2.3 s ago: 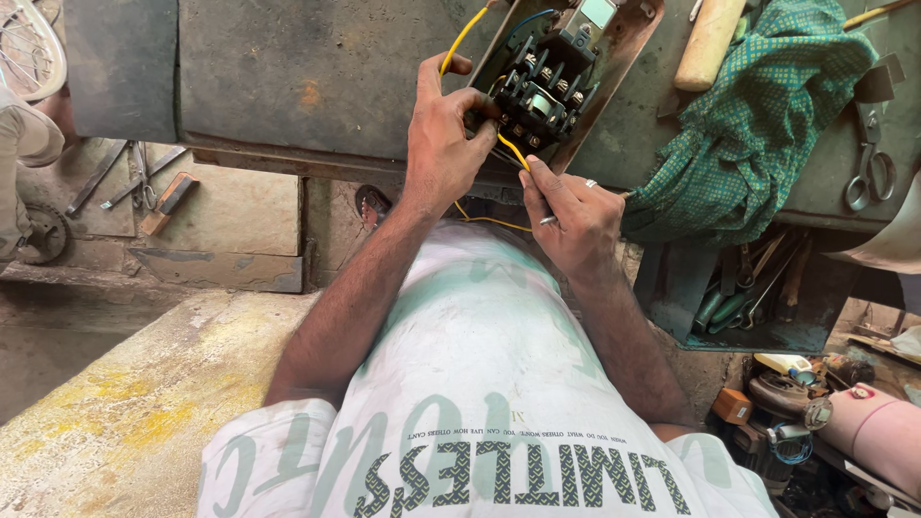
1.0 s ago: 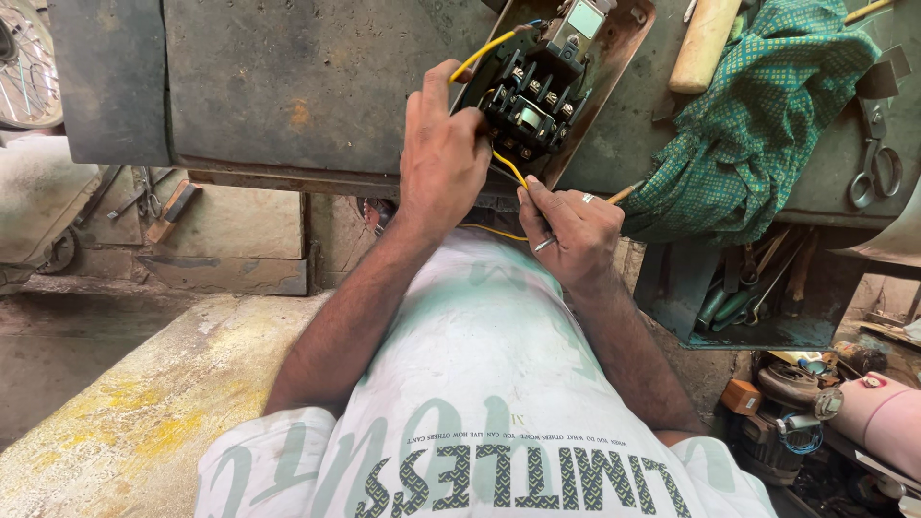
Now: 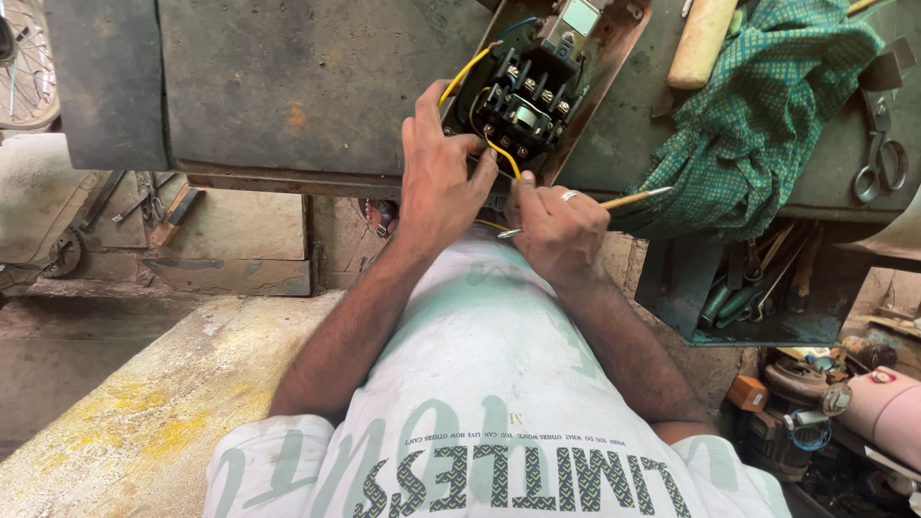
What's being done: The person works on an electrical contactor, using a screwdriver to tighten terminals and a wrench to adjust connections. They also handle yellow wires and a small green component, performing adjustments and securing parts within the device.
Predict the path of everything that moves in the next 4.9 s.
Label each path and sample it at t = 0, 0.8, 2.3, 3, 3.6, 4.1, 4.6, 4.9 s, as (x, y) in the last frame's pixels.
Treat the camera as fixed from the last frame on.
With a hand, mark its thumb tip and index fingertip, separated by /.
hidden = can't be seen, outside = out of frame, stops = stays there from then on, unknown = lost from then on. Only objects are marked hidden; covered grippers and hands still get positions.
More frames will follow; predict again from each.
yellow wire: (489, 223) (385, 227) (375, 224) (372, 224) (366, 221) (359, 217) (351, 213) (343, 208)
long orange screwdriver: (602, 207) (632, 148) (579, 94) (578, 74) (572, 64) (589, 81) (584, 74) (589, 73)
left hand: (493, 159)/(483, 154) (487, 154)/(487, 150) (493, 149)/(490, 141) (500, 147)/(491, 138) (500, 142)/(492, 140) (499, 145)/(490, 140) stops
right hand: (520, 186)/(525, 189) (920, 164)/(785, 161) (748, 10)/(643, 57) (589, 92)/(658, 4) (560, 77)/(593, 39) (565, 94)/(598, 73) (568, 88)/(578, 68) (557, 94)/(560, 80)

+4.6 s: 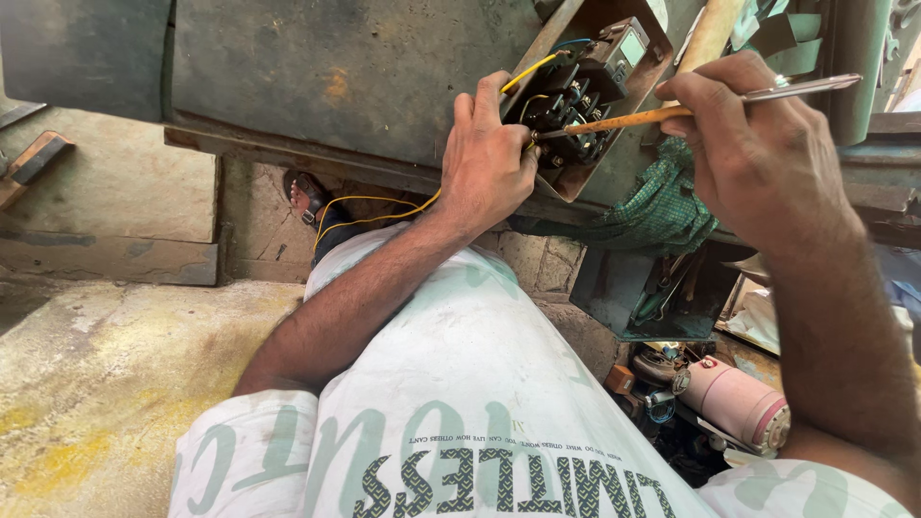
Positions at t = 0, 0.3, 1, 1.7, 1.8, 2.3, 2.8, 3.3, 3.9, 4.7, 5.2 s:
yellow wire: (368, 199) (360, 192) (350, 185) (355, 189) (355, 189) (356, 192) (358, 191) (347, 214) (356, 215) (354, 216) (505, 218)
long orange screwdriver: (688, 109) (691, 109) (699, 126) (695, 142) (686, 138) (677, 161) (652, 144) (659, 162) (651, 170) (637, 159) (653, 205)
left hand: (533, 154)/(522, 150) (533, 155)/(519, 152) (535, 162)/(518, 156) (532, 161)/(519, 155) (534, 160)/(521, 149) (531, 163)/(517, 154) (532, 162)/(516, 156) (532, 166)/(519, 158) (531, 167)/(521, 158) (537, 171)/(524, 162) (522, 195)/(521, 163)
right hand: (668, 118)/(684, 103) (654, 120)/(662, 109) (673, 123)/(747, 85) (746, 143)/(738, 125) (741, 131)/(741, 115) (723, 202)/(714, 173) (702, 145)/(707, 111) (667, 170)/(701, 168) (664, 176)/(689, 185) (660, 185)/(656, 160) (655, 245)/(653, 211)

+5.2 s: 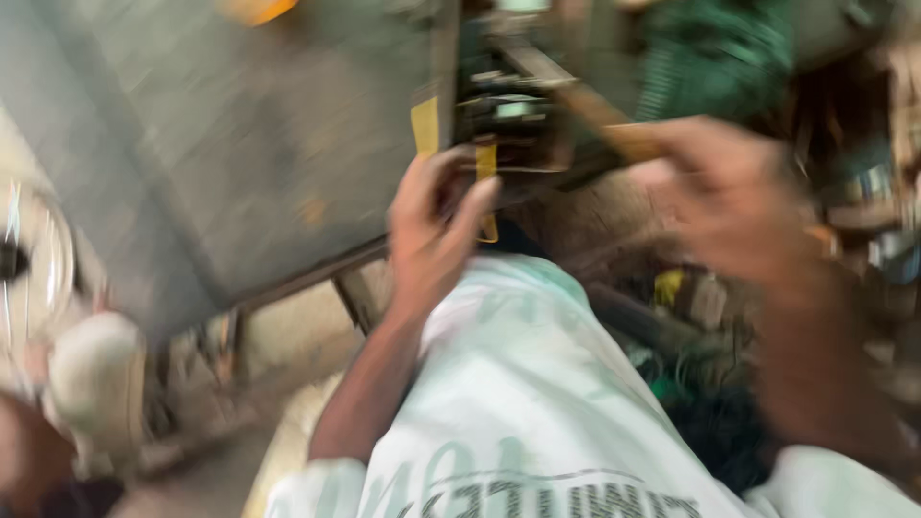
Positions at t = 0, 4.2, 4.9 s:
yellow wire: (488, 216) (608, 166) (551, 162)
long orange screwdriver: (612, 122) (641, 121) (591, 58)
left hand: (488, 189)/(475, 160) outside/(691, 42) outside

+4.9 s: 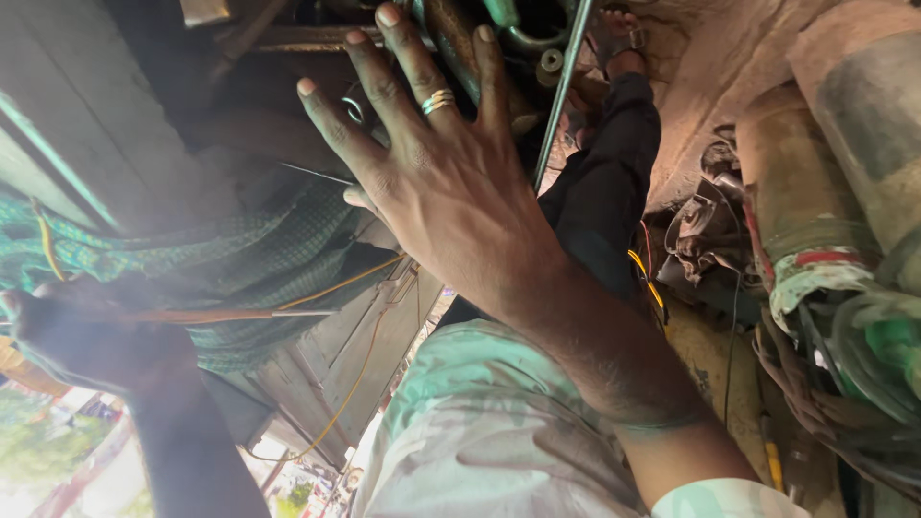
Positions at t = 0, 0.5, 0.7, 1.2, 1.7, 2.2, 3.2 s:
yellow wire: (338, 285) (315, 296) (315, 292) (315, 296) (121, 243) (173, 316) outside
long orange screwdriver: (194, 315) (201, 293) (192, 291) (203, 295) (201, 301) (152, 284) outside
left hand: (20, 301)/(85, 325) (51, 317)/(78, 347) (66, 307)/(91, 336) (53, 338)/(86, 361) (104, 304)/(167, 303) (105, 269)/(162, 275) outside

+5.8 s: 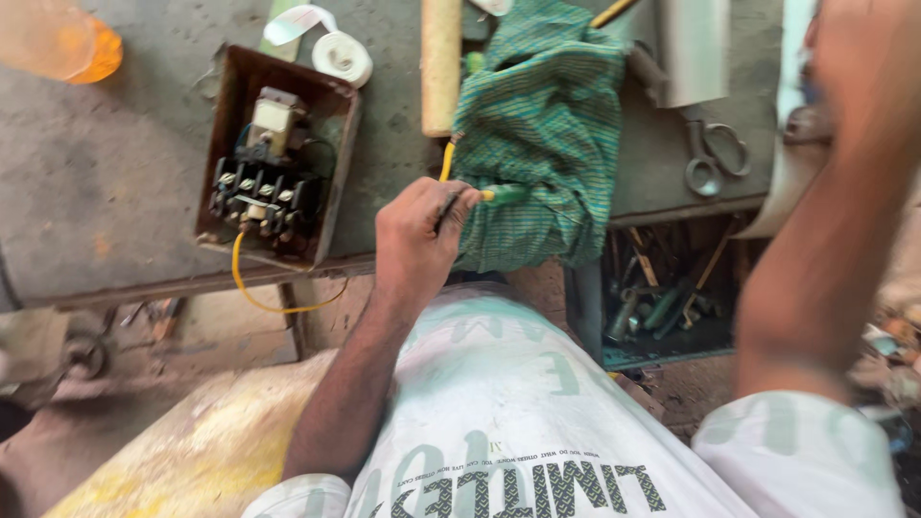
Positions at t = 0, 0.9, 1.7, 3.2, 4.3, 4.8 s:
long orange screwdriver: (443, 210) (464, 182) (475, 185) (433, 170) (466, 229) hidden
green-handled screwdriver: (497, 194) (510, 174) (502, 180) (470, 179) (570, 172) (691, 245)
steel open-ended wrench: hidden (562, 225) (544, 222) (554, 215) (609, 162) (738, 252)
left hand: (474, 197)/(468, 191) (487, 171)/(485, 168) (494, 173)/(488, 166) (465, 164)/(455, 151) (408, 113)/(468, 118) unknown
right hand: outside (555, 285)/(559, 254) (533, 303)/(544, 266) (549, 288)/(553, 252) (546, 221)/(572, 210) (648, 275)/(675, 275)

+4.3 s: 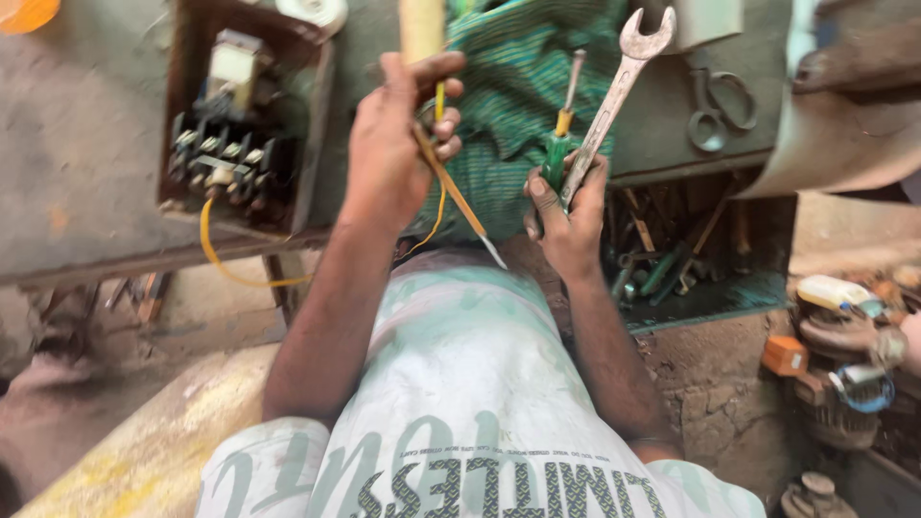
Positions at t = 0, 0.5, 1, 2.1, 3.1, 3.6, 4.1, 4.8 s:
yellow wire: (295, 282) (277, 280) (249, 276) stops
green-handled screwdriver: (563, 127) (689, 204) (577, 168) (522, 79) (535, 54) (530, 43) (492, 34) (536, 59)
steel open-ended wrench: (604, 115) (737, 210) (635, 145) (557, 147) (651, 174) (612, 135) (575, 142) (565, 138)
right hand: (538, 181)/(565, 168) (644, 236)/(671, 236) (575, 227)/(596, 202) (553, 226)/(562, 196) (610, 253)/(625, 216) (578, 215)/(579, 190) (558, 213)/(556, 188) (552, 211)/(558, 179)

